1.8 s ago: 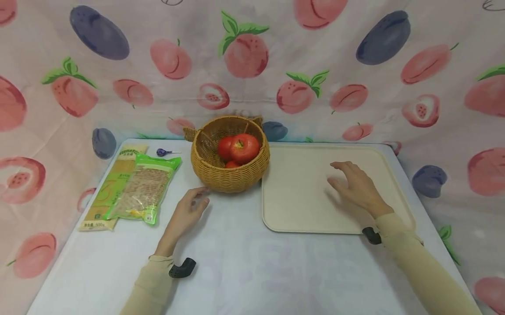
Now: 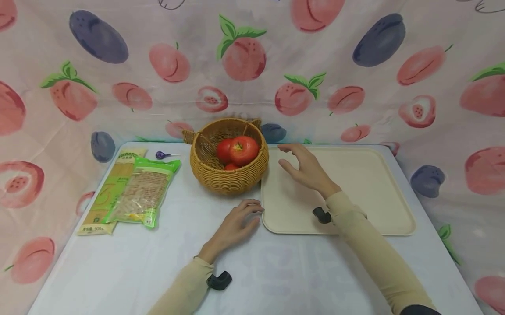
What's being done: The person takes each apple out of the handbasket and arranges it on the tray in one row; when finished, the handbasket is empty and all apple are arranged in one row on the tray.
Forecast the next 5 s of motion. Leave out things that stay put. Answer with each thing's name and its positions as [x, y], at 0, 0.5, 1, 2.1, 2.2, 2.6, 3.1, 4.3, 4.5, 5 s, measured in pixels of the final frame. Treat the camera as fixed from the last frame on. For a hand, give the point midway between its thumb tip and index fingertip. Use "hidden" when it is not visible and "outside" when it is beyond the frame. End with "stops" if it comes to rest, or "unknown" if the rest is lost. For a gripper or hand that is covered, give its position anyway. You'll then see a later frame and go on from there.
red apple: [244, 151] [244, 151] [241, 150] [242, 144] [243, 142] [248, 140] [257, 137] [278, 141] [280, 143] [287, 159]
left hand: [263, 215] [271, 216] stops
right hand: [280, 155] [253, 144] [235, 148] [238, 142] [239, 139] [244, 137] [254, 133] [277, 137] [279, 139] [286, 154]

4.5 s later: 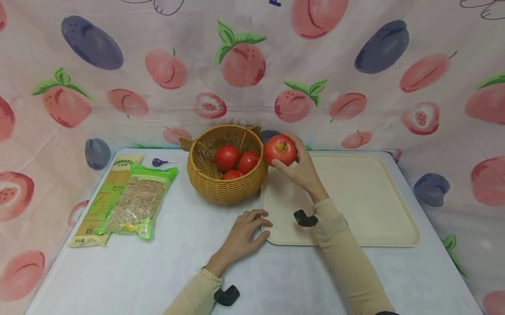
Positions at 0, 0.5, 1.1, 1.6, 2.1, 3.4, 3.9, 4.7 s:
red apple: [280, 151] [287, 167] [292, 171] [292, 174] [292, 175] [288, 180] stops
right hand: [279, 147] [286, 162] [290, 166] [291, 168] [294, 167] [297, 161] [290, 155] [269, 150]

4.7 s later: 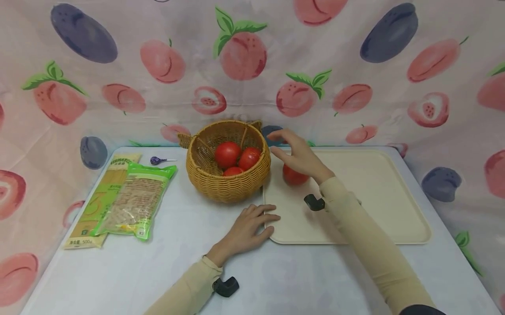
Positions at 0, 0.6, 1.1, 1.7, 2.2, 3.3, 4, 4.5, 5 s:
red apple: [250, 158] [250, 158] [250, 158] [245, 161] [244, 162] [239, 159] [238, 150] [244, 137] [256, 132]
right hand: [271, 145] [255, 145] [241, 151] [237, 155] [242, 159] [238, 160] [235, 151] [239, 136] [252, 131]

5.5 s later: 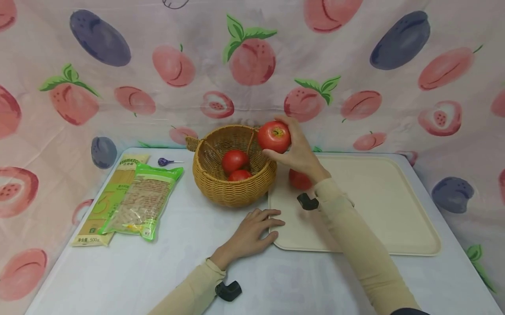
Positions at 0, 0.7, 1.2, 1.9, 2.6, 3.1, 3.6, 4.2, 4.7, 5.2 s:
red apple: [274, 137] [289, 151] [299, 156] [315, 160] [325, 164] [333, 167] [335, 169] [334, 173] stops
right hand: [270, 135] [286, 145] [295, 152] [311, 156] [322, 160] [331, 162] [331, 165] [330, 168] stops

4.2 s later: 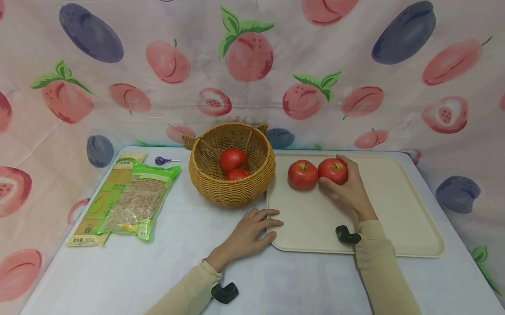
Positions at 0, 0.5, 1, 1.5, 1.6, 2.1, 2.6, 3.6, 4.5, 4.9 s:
right hand: [330, 167] [330, 168] [330, 168] [330, 161] [328, 160] [316, 158] [302, 157] [265, 154] [244, 165] [240, 171]

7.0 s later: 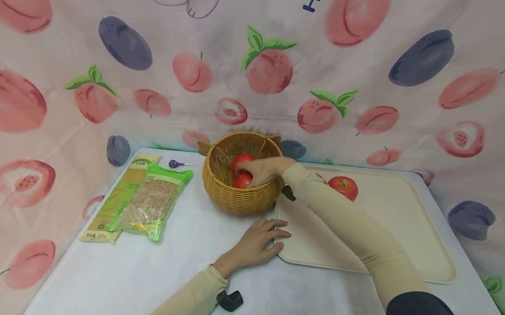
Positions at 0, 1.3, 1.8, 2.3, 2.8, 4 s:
red apple: [244, 180] [252, 164] [264, 161] [274, 159] [284, 159] [311, 174]
right hand: [241, 184] [251, 156] [264, 152] [277, 151] [290, 152] [318, 166]

